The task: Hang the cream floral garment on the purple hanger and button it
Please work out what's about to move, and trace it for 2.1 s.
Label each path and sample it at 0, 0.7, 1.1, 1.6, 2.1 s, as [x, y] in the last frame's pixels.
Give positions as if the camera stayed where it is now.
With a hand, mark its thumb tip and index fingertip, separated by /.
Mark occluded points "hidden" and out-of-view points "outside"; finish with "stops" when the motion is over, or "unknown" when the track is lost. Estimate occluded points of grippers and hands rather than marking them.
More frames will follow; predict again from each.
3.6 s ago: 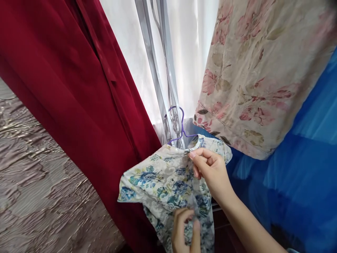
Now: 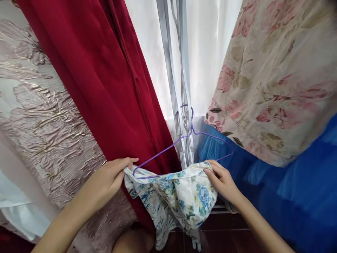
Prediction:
cream garment with blue flowers: [174, 198] [186, 201] [188, 197] [181, 199] [183, 202]
left hand: [129, 168]/[139, 164] [138, 152]/[142, 150] [137, 155]/[141, 153] [133, 154]/[140, 151] [149, 147]/[158, 141]
right hand: [206, 170]/[202, 173] [207, 178]/[204, 182] [208, 179]/[206, 184] [209, 179]/[208, 186] [207, 181]/[203, 186]

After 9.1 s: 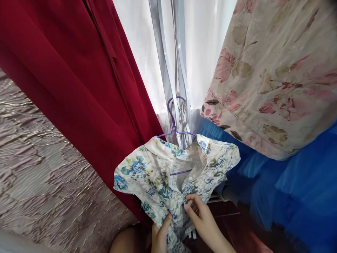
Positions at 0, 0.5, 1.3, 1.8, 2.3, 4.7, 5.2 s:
cream garment with blue flowers: [174, 188] [171, 192] [172, 191] [175, 184] [176, 184] [235, 225] [238, 195]
left hand: [170, 212]/[165, 205] [166, 223]/[163, 216] [179, 224]/[176, 222] unknown
right hand: [186, 205]/[185, 201] [175, 205]/[177, 211] [183, 224]/[191, 238] [185, 198]/[180, 214] [179, 157]/[173, 169] [246, 210]/[228, 210] [277, 138]/[259, 153]

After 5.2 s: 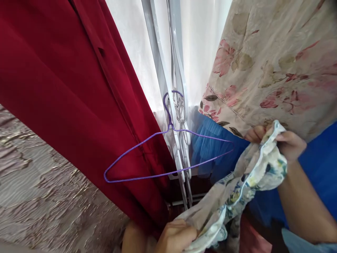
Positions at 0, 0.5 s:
cream garment with blue flowers: [237, 193] [189, 197]
left hand: [201, 245]/outside [132, 226]/[141, 223]
right hand: [276, 134]/[258, 150] [216, 139]/[211, 138]

